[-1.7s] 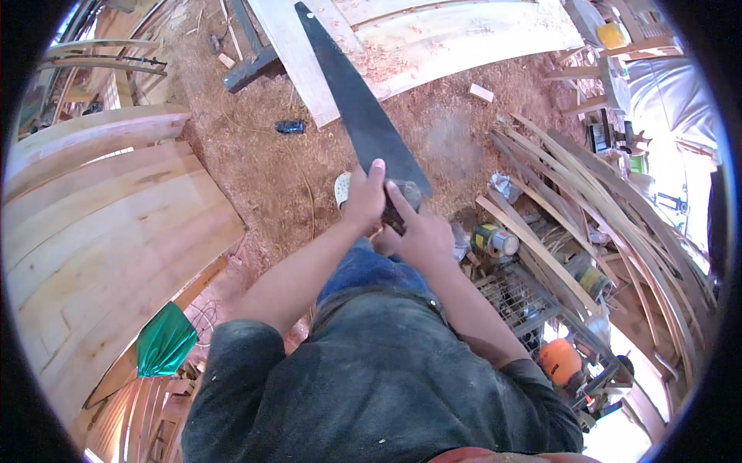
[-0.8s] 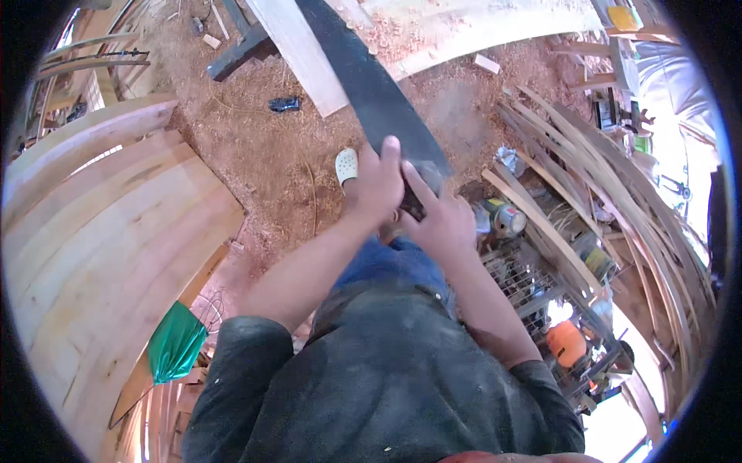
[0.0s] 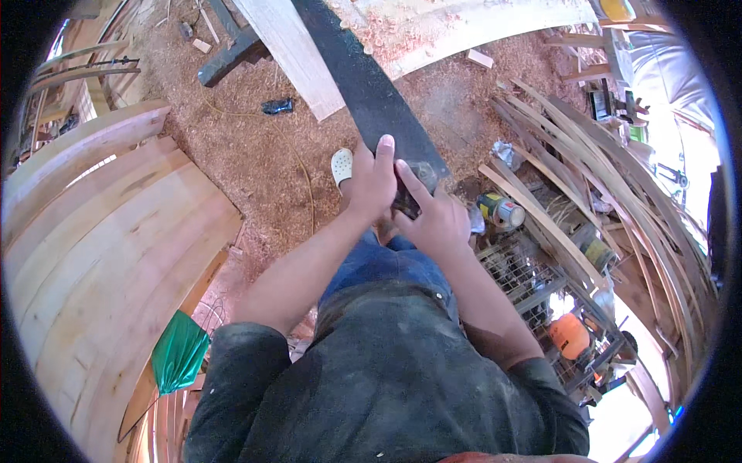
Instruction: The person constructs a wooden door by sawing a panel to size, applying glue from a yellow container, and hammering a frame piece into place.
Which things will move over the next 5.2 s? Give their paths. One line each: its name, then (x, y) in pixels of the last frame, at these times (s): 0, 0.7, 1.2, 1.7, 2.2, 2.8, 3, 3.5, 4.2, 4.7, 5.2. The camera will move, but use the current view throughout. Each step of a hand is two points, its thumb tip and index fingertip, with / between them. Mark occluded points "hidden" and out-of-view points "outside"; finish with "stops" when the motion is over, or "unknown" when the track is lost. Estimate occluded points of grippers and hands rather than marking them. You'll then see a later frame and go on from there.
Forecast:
hand saw: (373, 102) (397, 138) (392, 129) (391, 123) (459, 121) (593, 180) (622, 132) (628, 87) (584, 71) (582, 65) (571, 42)
left hand: (389, 141)/(397, 144) (413, 188)/(411, 172) (409, 176)/(411, 169) (408, 173)/(406, 166) (411, 179)/(406, 177) (496, 94)/(493, 62) (454, 17)/outside (583, 47)/(576, 31) outside stops
right hand: (403, 218)/(403, 169) (423, 256)/(425, 213) (409, 245)/(416, 198) (412, 243)/(417, 197) (460, 249)/(490, 208) (578, 194)/(592, 181) (619, 169)/(621, 158) (643, 137)/(630, 127) (619, 119)/(611, 127) (614, 110)/(601, 111) (611, 90)/(606, 99)

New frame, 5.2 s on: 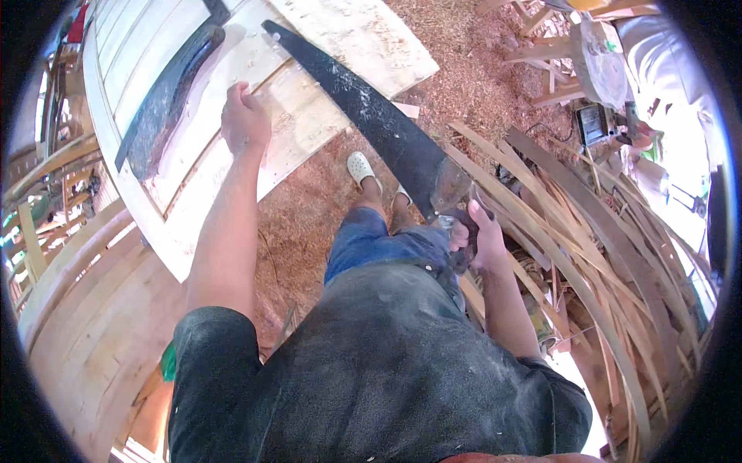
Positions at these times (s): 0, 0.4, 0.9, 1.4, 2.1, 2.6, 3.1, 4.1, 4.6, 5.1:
hand saw: (392, 137) (428, 128) (412, 128) (412, 125) (394, 78) (389, 69) (389, 70) (389, 77) (547, 137) (543, 146)
left hand: (244, 94)/(242, 87) (241, 97)/(237, 89) (244, 96)/(240, 88) (242, 95)/(238, 87) (245, 92)/(241, 84) (246, 95)/(239, 86) (246, 96)/(240, 87) (245, 96)/(239, 87) (333, 81)/(303, 58) (251, 43)/(227, 11)
right hand: (473, 195)/(459, 213) (493, 209)/(474, 220) (474, 188)/(455, 199) (477, 194)/(454, 200) (460, 138)/(445, 153) (457, 120)/(442, 139) (451, 123)/(443, 142) (466, 130)/(456, 142) (540, 172)/(541, 178) (534, 194)/(543, 186)

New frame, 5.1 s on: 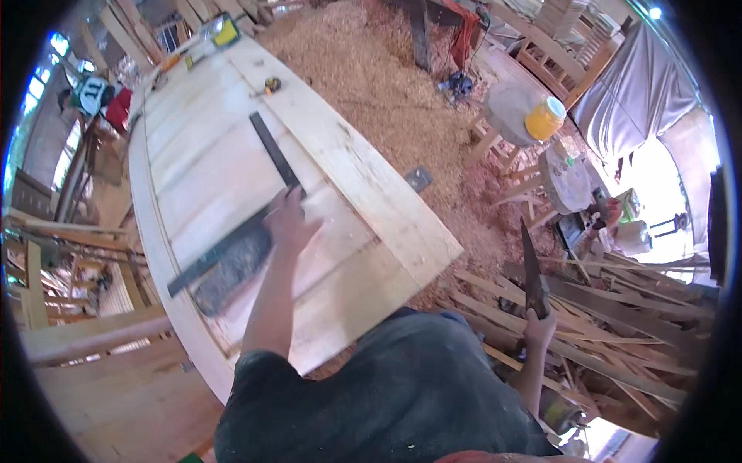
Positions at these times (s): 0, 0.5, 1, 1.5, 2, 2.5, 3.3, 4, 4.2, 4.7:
hand saw: (532, 275) (516, 269) (514, 261) (513, 271) (535, 263) (588, 193) (579, 176) stops
dark wooden club mallet: (238, 264) (259, 243) (257, 252) (253, 246) (167, 210) (319, 122) (527, 70) (520, 97) (519, 109) (515, 109)
large black framing square: (241, 231) (280, 196) (276, 191) (279, 176) (111, 144) (305, 36) (539, 38) (509, 91) (506, 103) (532, 99)
left hand: (324, 225)/(303, 191) (271, 247)/(259, 202) (279, 249)/(267, 223) (282, 236)/(268, 213) (148, 166)/(118, 145) unknown
right hand: (531, 311)/(537, 303) (520, 301)/(528, 295) (518, 291)/(526, 281) (521, 298)/(528, 288) (539, 285)/(546, 283) (568, 209)/(582, 205) (568, 132)/(566, 114) (510, 110)/(513, 119) (507, 117)/(514, 130) (506, 109)/(507, 121)

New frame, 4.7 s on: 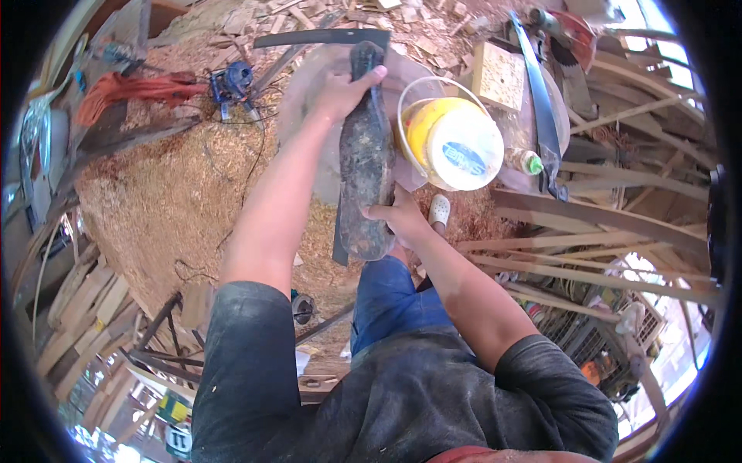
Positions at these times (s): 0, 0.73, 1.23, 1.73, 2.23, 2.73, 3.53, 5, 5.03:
dark wooden club mallet: (366, 156) (365, 172) stops
large black framing square: (348, 41) (343, 233) stops
yellow and black tape measure: (270, 423) (270, 423) (270, 423) (270, 423) (270, 423) (268, 421) (258, 440) hidden hidden
left hand: (376, 71)/(368, 83) (356, 313)/(349, 311) (335, 357)/(331, 352) (320, 412)/(322, 417) (302, 419)/(312, 420) (268, 409)/(274, 414) (264, 434)/(269, 434) (172, 418)/(178, 422) (172, 413)/(176, 412)
right hand: (366, 211)/(375, 181) (476, 172)/(477, 166) (416, 176)/(412, 169) (306, 227)/(305, 218) (232, 239)/(234, 235) (167, 237)/(165, 232) (153, 323)/(152, 317) (199, 399)/(197, 397) (198, 400)/(197, 398)

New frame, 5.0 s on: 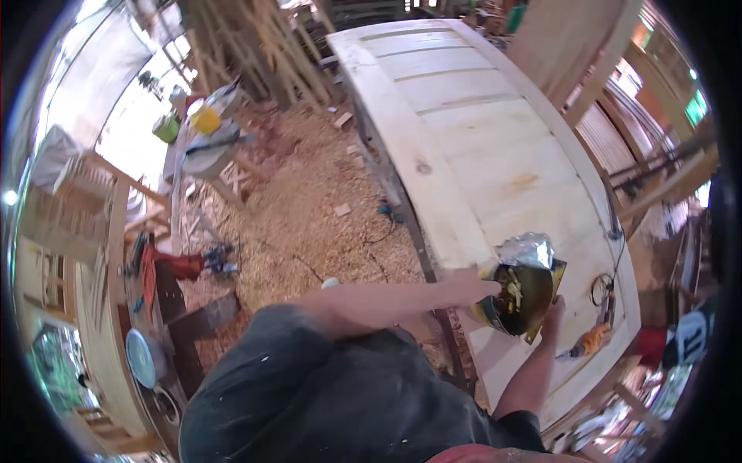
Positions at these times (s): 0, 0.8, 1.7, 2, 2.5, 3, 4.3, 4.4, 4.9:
green and yellow tin can with foil lid: (516, 296) (321, 209) (200, 165) (195, 159) (193, 149) stops
small yellow try square: (548, 297) (324, 218) (206, 159) (200, 154) (201, 161) hidden hidden hidden hidden
left hand: (496, 291)/(491, 280) (303, 216)/(301, 211) (203, 177)/(204, 176) (196, 171)/(194, 171) (188, 166)/(194, 172) (256, 160)/(262, 161) (404, 406)/(406, 412) (409, 417)/(412, 423) outside
right hand: (546, 297)/(548, 304) (330, 231)/(330, 215) (294, 126)/(298, 124) (300, 99)/(307, 97) (291, 183)/(296, 189) (306, 242)/(310, 247) (275, 416)/(275, 415) (278, 415)/(276, 413) outside

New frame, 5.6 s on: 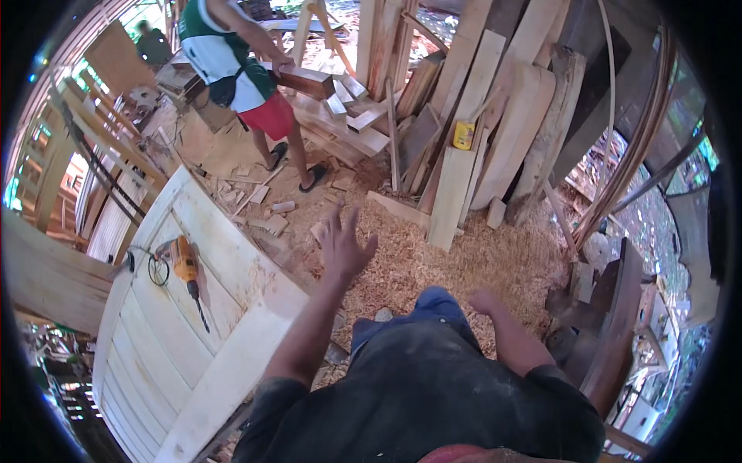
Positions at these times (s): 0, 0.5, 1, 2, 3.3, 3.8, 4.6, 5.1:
small yellow glue container with stick: (464, 135) (464, 135) (458, 138) (356, 244) outside outside hidden outside
left hand: (371, 235)/(358, 205) (371, 139)/(367, 111) (374, 154)/(366, 134) (363, 293)/(330, 283) outside outside outside outside
right hand: (470, 306)/(472, 300) (462, 214)/(466, 209) (448, 140)/(464, 128) (372, 244)/(348, 219) outside outside unknown

